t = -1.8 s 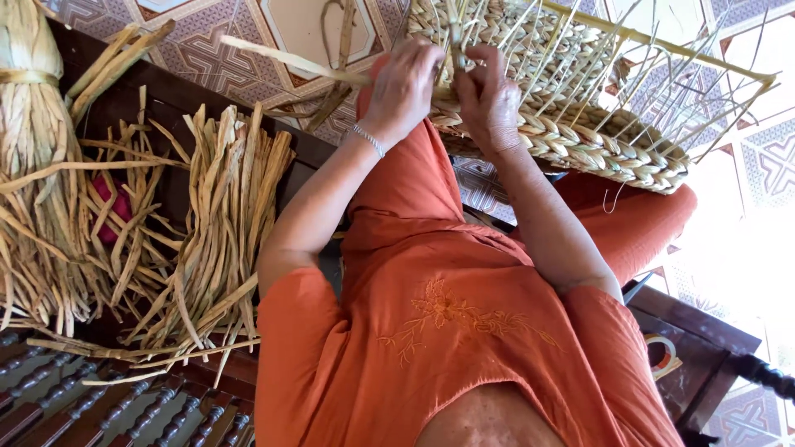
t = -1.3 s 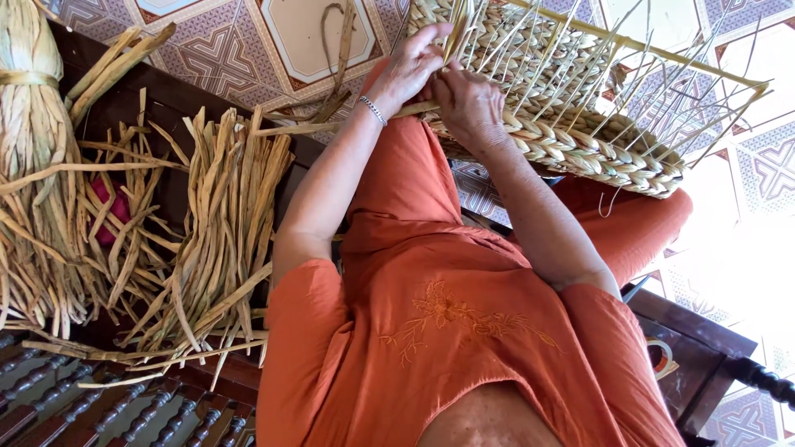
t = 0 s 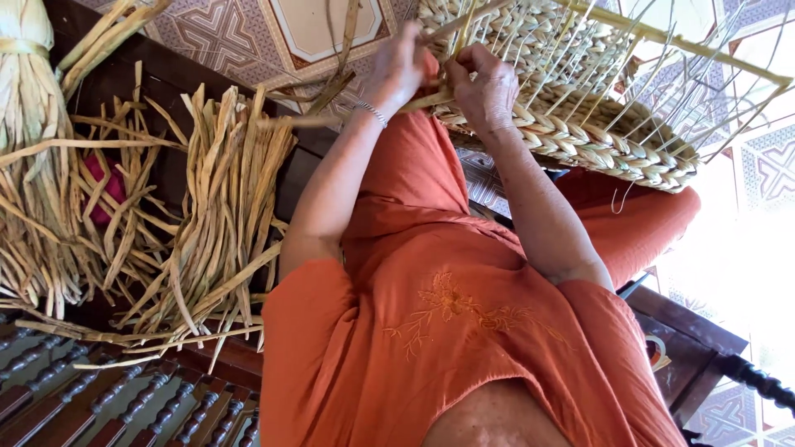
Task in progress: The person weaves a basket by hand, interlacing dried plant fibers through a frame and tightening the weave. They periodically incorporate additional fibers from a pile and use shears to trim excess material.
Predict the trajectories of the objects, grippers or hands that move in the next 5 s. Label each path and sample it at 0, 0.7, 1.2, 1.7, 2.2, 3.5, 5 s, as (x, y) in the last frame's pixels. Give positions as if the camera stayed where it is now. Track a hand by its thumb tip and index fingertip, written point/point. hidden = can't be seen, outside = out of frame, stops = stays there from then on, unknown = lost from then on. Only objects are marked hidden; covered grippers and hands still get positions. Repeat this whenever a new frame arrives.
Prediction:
woven basket on frame: (584, 93) (565, 97) (546, 96) (554, 97) (559, 89) (579, 88) (580, 97)
short dried fiber strand: (348, 115) (377, 113) (354, 109) (367, 109) (334, 115) (416, 28) (565, 165)
dried fiber strand: (466, 20) (360, 73) (352, 71) (359, 76) (346, 76) (331, 47) (580, 97)
long dried fiber strand: hidden hidden (250, 103) (262, 92) (278, 80) (318, 72) (485, 295)
left hand: (432, 40)/(425, 31) (279, 45)/(283, 46) (248, 108)/(243, 109) (234, 43)/(242, 46) (434, 75)/(427, 74) (422, 65)/(423, 56) (526, 136)/(527, 95)
right hand: (453, 62)/(458, 65) (452, 62)/(459, 61) (450, 63)/(457, 64) (454, 82)/(458, 61) (459, 81)/(456, 65) (457, 74)/(465, 65) (655, 176)/(663, 154)

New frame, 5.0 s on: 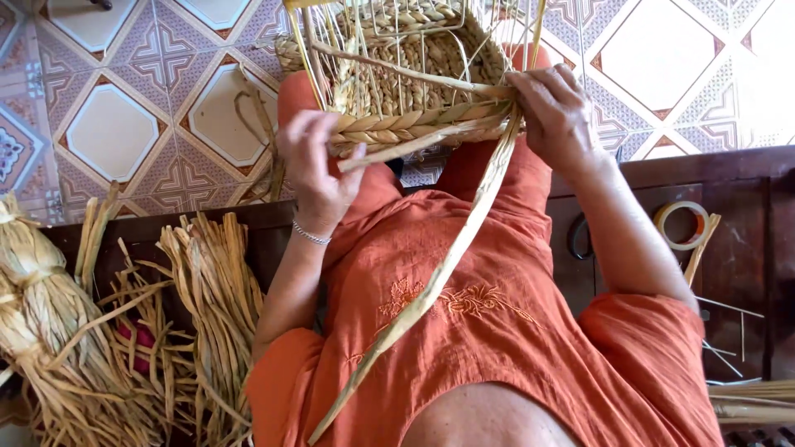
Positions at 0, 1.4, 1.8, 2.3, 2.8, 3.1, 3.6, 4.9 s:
short dried fiber strand: (416, 143) (448, 206) (438, 193) (421, 137) (403, 78) (409, 49) (355, 164) (312, 193)
long dried fiber strand: (437, 283) (471, 302) (459, 297) (370, 267) (339, 70) (418, 16) (332, 94) (394, 98)
left hand: (369, 140)/(335, 114) (448, 115)/(454, 92) (428, 131)/(430, 131) (462, 146)/(459, 136) (444, 98)/(442, 107) (463, 85)/(461, 75) (475, 112)/(477, 112) (425, 102)/(426, 90)
right hand: (527, 92)/(513, 71) (496, 100)/(490, 102) (491, 84)/(496, 93) (482, 91)/(473, 80) (482, 103)/(478, 99) (488, 97)/(484, 95) (476, 91)/(476, 96) (458, 115)/(455, 102)

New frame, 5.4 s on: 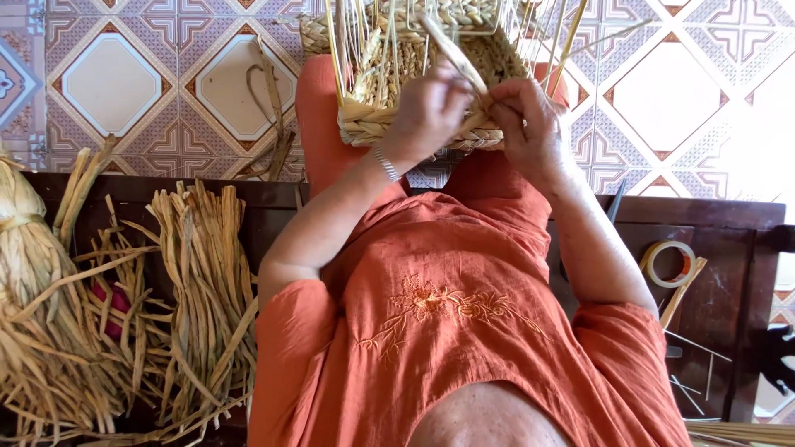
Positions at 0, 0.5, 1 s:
woven basket on frame: (435, 65) (438, 68) (431, 88)
short dried fiber strand: (371, 183) (411, 188) (424, 181)
long dried fiber strand: (453, 56) (393, 201) (393, 199)
left hand: (473, 89)/(475, 92) (428, 102)/(432, 74) (397, 126)/(376, 125)
right hand: (498, 106)/(499, 97) (477, 114)/(480, 119) (482, 107)/(476, 106)

